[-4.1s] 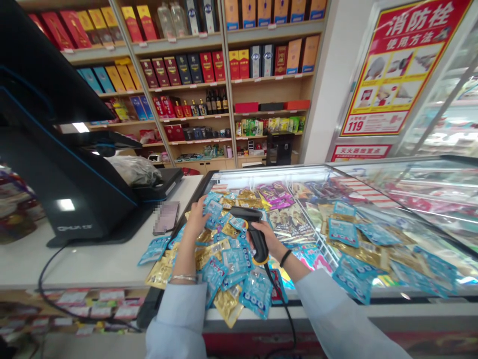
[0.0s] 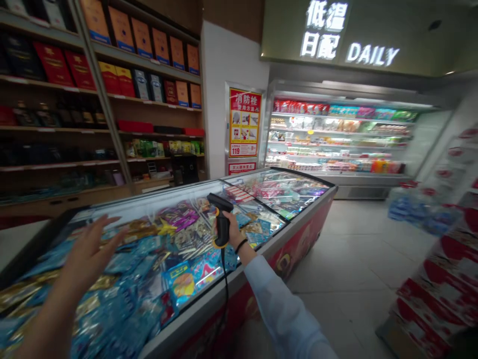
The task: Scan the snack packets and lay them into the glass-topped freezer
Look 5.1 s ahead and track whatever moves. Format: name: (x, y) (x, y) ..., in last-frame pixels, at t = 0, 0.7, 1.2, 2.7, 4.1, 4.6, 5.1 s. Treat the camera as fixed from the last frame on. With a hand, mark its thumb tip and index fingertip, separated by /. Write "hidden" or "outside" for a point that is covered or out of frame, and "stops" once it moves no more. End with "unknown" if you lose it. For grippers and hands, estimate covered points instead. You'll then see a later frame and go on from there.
black and yellow barcode scanner: (222, 218) (136, 269) (135, 267) (127, 274) (259, 216) (261, 217) (254, 218)
gold snack packet: hidden (36, 287) (36, 285) (39, 269) (224, 222) (227, 221) (226, 227)
left hand: (127, 226)/(121, 219) (62, 279)/(44, 281) (71, 282)/(56, 281) (5, 275)/outside (214, 227)/(215, 226) (227, 229)/(224, 227) (177, 184)/(184, 184)
right hand: (224, 210)/(216, 215) (129, 260)/(123, 272) (129, 259)/(121, 272) (118, 273)/(125, 280) (260, 211)/(255, 214) (263, 211)/(256, 214) (256, 214)/(249, 215)

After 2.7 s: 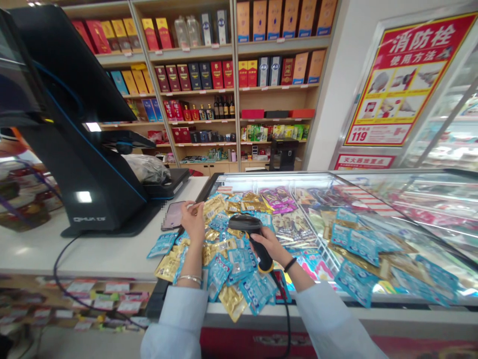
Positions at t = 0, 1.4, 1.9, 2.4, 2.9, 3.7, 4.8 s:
black and yellow barcode scanner: (255, 238) (438, 255) (444, 259) (440, 259) (340, 256) (264, 257) (266, 238)
gold snack packet: (212, 206) (350, 232) (355, 233) (353, 240) stops
gold snack packet: hidden hidden hidden hidden hidden (213, 245) (224, 202)
left hand: (203, 204)/(194, 203) (332, 232)/(334, 231) (353, 243)/(348, 238) (320, 171)/(326, 172) (266, 194)/(264, 195) (209, 255)/(206, 244) (217, 203)/(205, 193)
right hand: (252, 235)/(253, 241) (446, 248)/(424, 246) (457, 252)/(428, 248) (454, 256)/(423, 247) (341, 250)/(326, 248) (262, 246)/(258, 254) (265, 228)/(261, 235)

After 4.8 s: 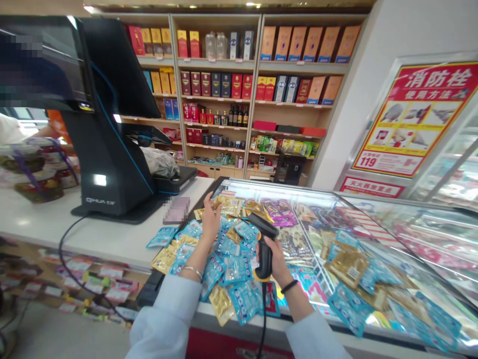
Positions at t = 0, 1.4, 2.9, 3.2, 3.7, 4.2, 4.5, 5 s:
black and yellow barcode scanner: (264, 245) (330, 244) hidden (458, 308) (353, 238) (252, 238) (257, 237) (258, 235)
gold snack packet: (228, 204) (255, 203) (347, 258) (313, 249) stops
left hand: (220, 204)/(211, 193) (248, 199)/(248, 195) (360, 277)/(335, 249) (340, 240)/(323, 227) (242, 189)/(239, 184) (189, 233)/(184, 226) (193, 229)/(189, 220) (220, 206)/(215, 203)
right hand: (265, 236)/(259, 242) (334, 235)/(324, 239) unknown

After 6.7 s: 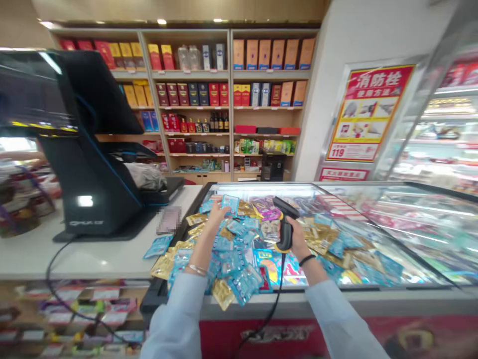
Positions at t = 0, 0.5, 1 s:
black and yellow barcode scanner: (285, 222) (386, 251) hidden
blue snack packet: (230, 203) (305, 222) (307, 237)
left hand: (229, 207)/(224, 200) (314, 231)/(307, 215) (317, 239)/(309, 229)
right hand: (285, 217)/(280, 226) (393, 246)/(378, 247) unknown

